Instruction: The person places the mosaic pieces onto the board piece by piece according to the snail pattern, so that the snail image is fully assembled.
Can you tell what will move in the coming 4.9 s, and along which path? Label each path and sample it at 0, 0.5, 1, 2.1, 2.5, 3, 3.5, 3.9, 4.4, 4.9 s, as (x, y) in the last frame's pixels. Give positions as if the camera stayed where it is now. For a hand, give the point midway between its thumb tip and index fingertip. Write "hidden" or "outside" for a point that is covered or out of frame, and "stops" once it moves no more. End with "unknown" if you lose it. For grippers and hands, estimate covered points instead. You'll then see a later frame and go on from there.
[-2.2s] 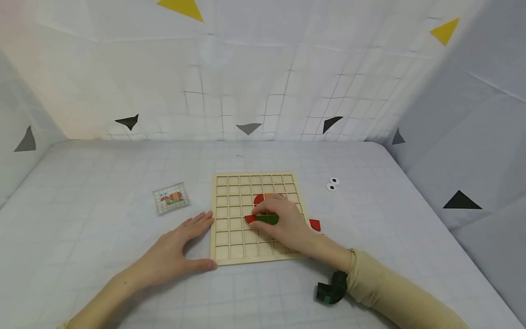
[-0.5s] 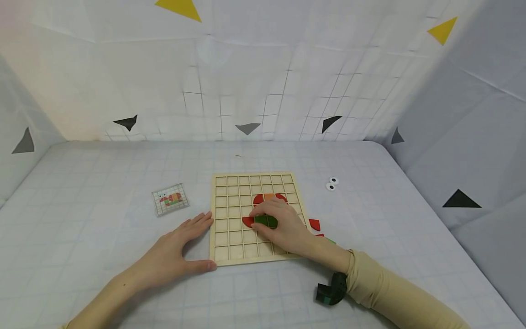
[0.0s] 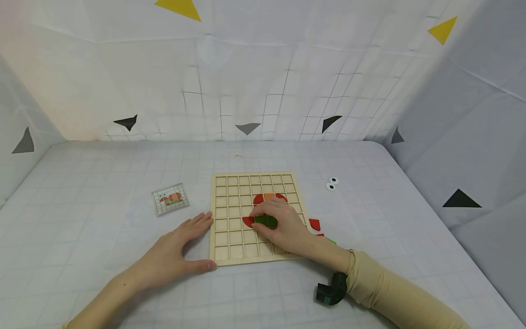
green square tile: (332, 241) (332, 241) (332, 241) (323, 218) (322, 213) (322, 214) (312, 211) (282, 212) (253, 211) (248, 209)
red quarter-circle tile: (320, 236) (320, 236) (320, 236) (313, 214) stops
red quarter-circle tile: (315, 224) (315, 224) (315, 224) (315, 208) (315, 202) stops
right hand: (256, 223) (295, 207) (319, 227) (323, 217) (323, 215) (326, 215) (316, 211) (286, 212) (257, 209) (251, 207)

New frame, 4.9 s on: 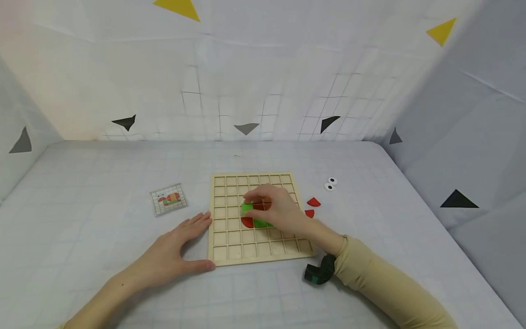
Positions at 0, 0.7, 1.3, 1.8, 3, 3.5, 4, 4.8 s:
red quarter-circle tile: (310, 214) (310, 214) (310, 214) (310, 214) (310, 214) (309, 211) (308, 205) (307, 202)
right hand: (250, 207) (249, 209) (249, 210) (249, 211) (312, 203) (316, 212) (315, 207) (312, 203)

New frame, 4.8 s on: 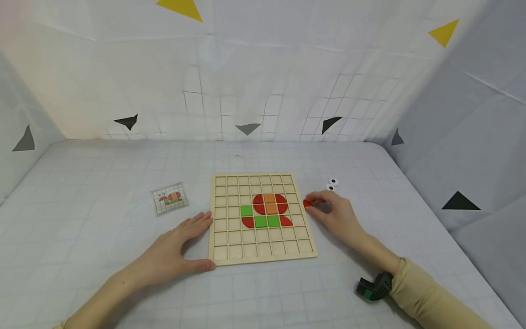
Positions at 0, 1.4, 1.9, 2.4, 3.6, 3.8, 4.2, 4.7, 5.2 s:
red quarter-circle tile: (307, 203) (256, 200) (248, 201) stops
right hand: (313, 204) (259, 199) (251, 200) (251, 200) (253, 201) (254, 200) (293, 189) (318, 190) (311, 195)

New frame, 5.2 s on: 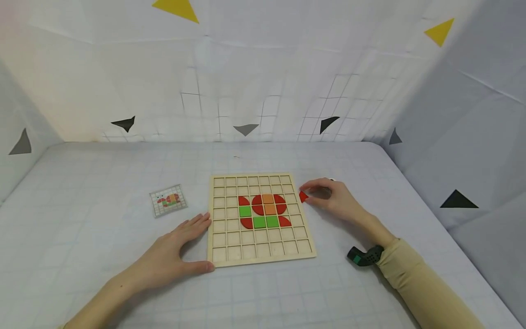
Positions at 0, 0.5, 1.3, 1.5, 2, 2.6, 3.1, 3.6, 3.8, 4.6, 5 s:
red quarter-circle tile: (303, 196) (304, 194) (302, 189) (291, 191) (257, 198) (235, 201) stops
right hand: (309, 195) (310, 194) (309, 189) (298, 191) (263, 199) (240, 201) (239, 202) (240, 203) (240, 202) (316, 184) (332, 184)

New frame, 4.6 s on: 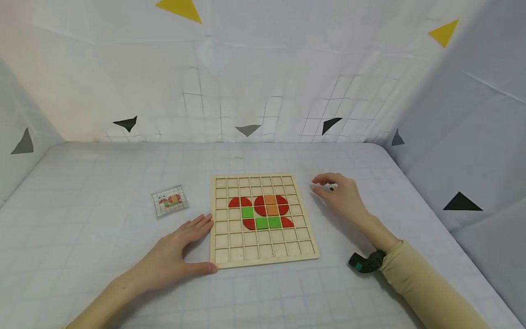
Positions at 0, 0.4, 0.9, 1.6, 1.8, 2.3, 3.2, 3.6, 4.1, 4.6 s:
round white eye piece: (331, 188) (330, 188) (329, 187) (324, 188) (323, 188) (304, 189) (247, 188) (245, 190) stops
right hand: (318, 185) (334, 185) (333, 186) (330, 187) (329, 188) (310, 189) (252, 188) (249, 189) (249, 191) (258, 188)

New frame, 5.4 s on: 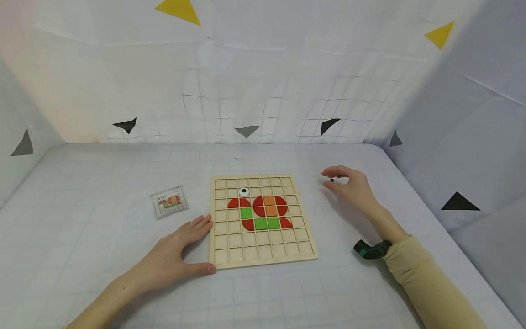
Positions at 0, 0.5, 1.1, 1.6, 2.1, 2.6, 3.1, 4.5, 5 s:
round white eye piece: (332, 180) (332, 180) (331, 180) (330, 180) (302, 177) (255, 180) (233, 187) (231, 193) (232, 192)
right hand: (330, 177) (337, 178) (338, 180) (337, 179) (309, 176) (261, 180) (238, 187) (236, 190) (261, 188)

